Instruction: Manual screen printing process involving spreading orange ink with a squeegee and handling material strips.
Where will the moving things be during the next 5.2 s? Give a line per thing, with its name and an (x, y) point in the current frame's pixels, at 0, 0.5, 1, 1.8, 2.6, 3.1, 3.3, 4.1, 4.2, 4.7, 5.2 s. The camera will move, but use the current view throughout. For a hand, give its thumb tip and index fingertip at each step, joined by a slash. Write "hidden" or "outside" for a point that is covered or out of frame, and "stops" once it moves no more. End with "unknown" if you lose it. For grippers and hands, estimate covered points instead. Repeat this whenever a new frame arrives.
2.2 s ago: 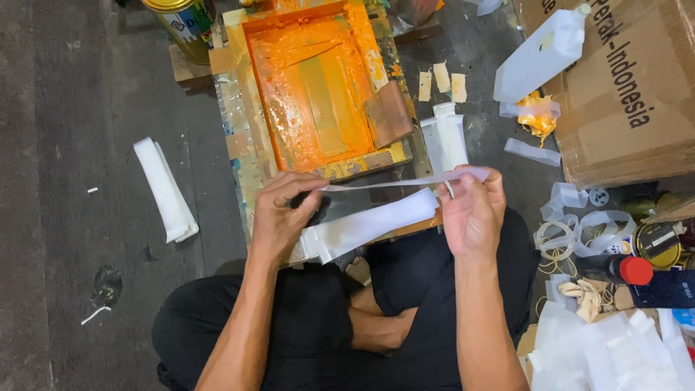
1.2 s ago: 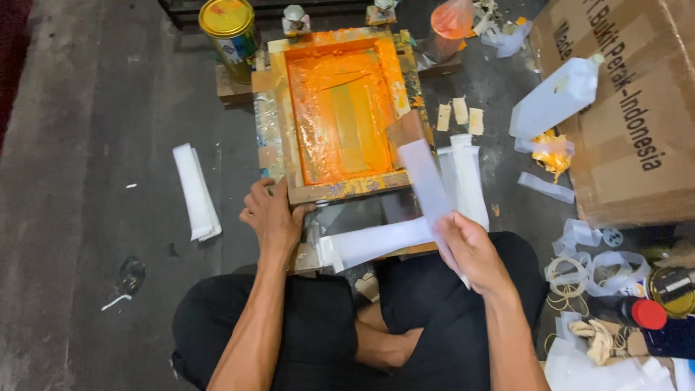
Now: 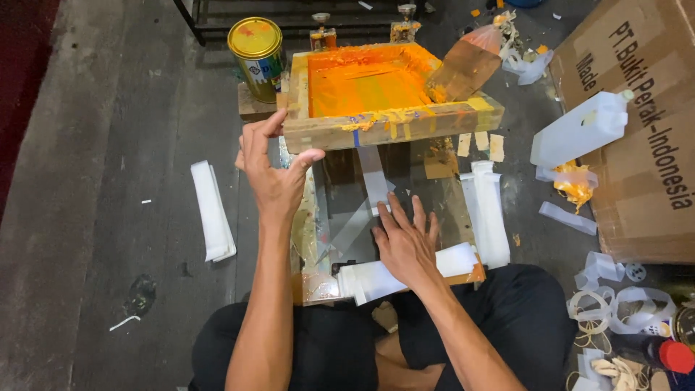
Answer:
wooden screen printing frame with orange ink: (380, 92) (379, 90) (379, 91) (377, 91) (377, 91) (376, 91) (375, 94) (372, 127) (371, 125) (371, 129) (376, 134)
wooden squeegee: (462, 71) (462, 71) (462, 71) (462, 71) (462, 71) (462, 71) (462, 71) (462, 71) (462, 71) (435, 145) (370, 103)
left hand: (334, 150)/(286, 106) (332, 148)/(284, 104) (333, 149)/(285, 105) (331, 148)/(284, 104) (332, 148)/(284, 104) (332, 151)/(285, 108) (331, 159)/(289, 121) (342, 223)/(312, 175) (344, 219)/(312, 171) (331, 155)/(311, 155) (325, 147)/(314, 149)
right hand: (375, 229)/(380, 205) (369, 229)/(381, 206) (367, 226)/(379, 204) (369, 228)/(378, 202) (369, 229)/(378, 201) (381, 226)/(385, 206) (392, 231)/(387, 217) (412, 233)/(404, 218) (415, 229)/(413, 211) (424, 161)/(442, 177) (381, 111)/(379, 112)

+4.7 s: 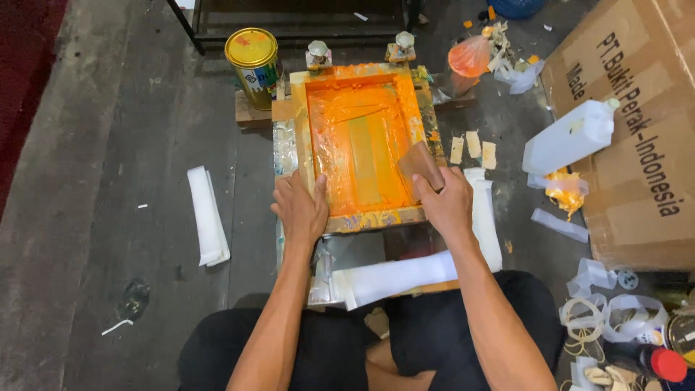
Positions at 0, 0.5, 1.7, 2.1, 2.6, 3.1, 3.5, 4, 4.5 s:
wooden squeegee: (420, 166) (356, 123) (362, 198) (353, 127) (358, 199) (357, 190) (349, 122) (355, 186) (356, 192)
left hand: (322, 172)/(303, 171) (316, 165)/(306, 165) (313, 163)/(302, 163) (315, 168)/(303, 168) (310, 165)/(299, 163) (310, 164)/(302, 163) (316, 168)/(304, 166) (309, 159)/(297, 156) (309, 158)/(297, 156)
right hand: (413, 177)/(431, 192) (370, 128)/(368, 129) (388, 202)/(398, 204) (367, 138)/(372, 139) (382, 199)/(384, 205) (384, 192)/(391, 199) (368, 132)/(371, 137) (384, 190)/(370, 188) (386, 200)/(380, 204)

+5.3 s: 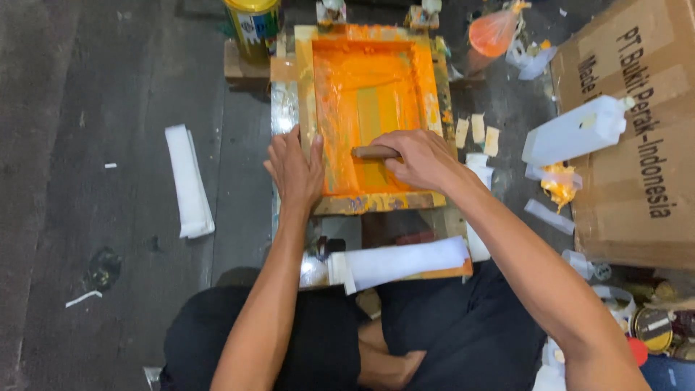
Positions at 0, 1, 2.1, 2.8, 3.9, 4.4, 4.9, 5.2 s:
wooden squeegee: (378, 152) (373, 109) (381, 183) (372, 121) (377, 142) (374, 147) (378, 181) (379, 175)
right hand: (392, 156)/(376, 156) (387, 118)/(380, 124) (395, 192)/(384, 196) (385, 128)/(371, 124) (397, 152)/(373, 146) (390, 151)/(373, 148) (391, 189)/(386, 194) (392, 179)/(392, 187)

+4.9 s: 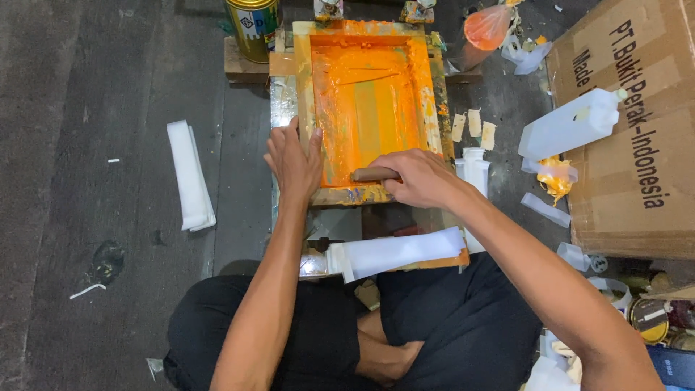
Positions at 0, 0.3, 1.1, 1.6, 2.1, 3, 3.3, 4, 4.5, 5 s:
wooden squeegee: (376, 174) (377, 168) (377, 164) (376, 178) (374, 106) (376, 166) (377, 173) (373, 95) (377, 169) (376, 169)
right hand: (389, 181)/(384, 186) (390, 171)/(389, 179) (393, 170)/(373, 165) (388, 184)/(374, 184) (384, 119)/(379, 122) (391, 172)/(380, 176) (389, 180)/(385, 187) (384, 102)/(374, 106) (393, 173)/(372, 171) (390, 176)/(382, 180)

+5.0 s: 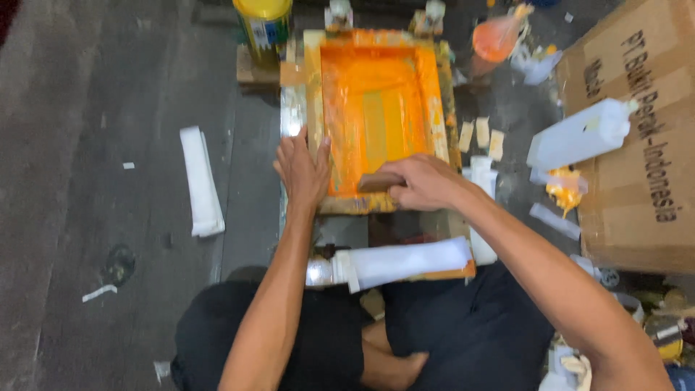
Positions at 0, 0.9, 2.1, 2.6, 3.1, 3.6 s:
wooden screen printing frame with orange ink: (376, 119) (375, 119) (379, 132) (370, 116) (377, 117) (380, 144)
wooden squeegee: (382, 181) (379, 179) (377, 115) (377, 182) (382, 181) (379, 120)
left hand: (328, 138)/(307, 128) (326, 135)/(307, 126) (331, 143)/(311, 135) (323, 131)/(304, 122) (327, 132)/(308, 124) (330, 162)/(311, 147)
right hand: (397, 189)/(388, 193) (397, 184)/(376, 179) (388, 127)/(373, 117) (393, 190)/(373, 180) (395, 189)/(378, 186) (395, 132)/(378, 120)

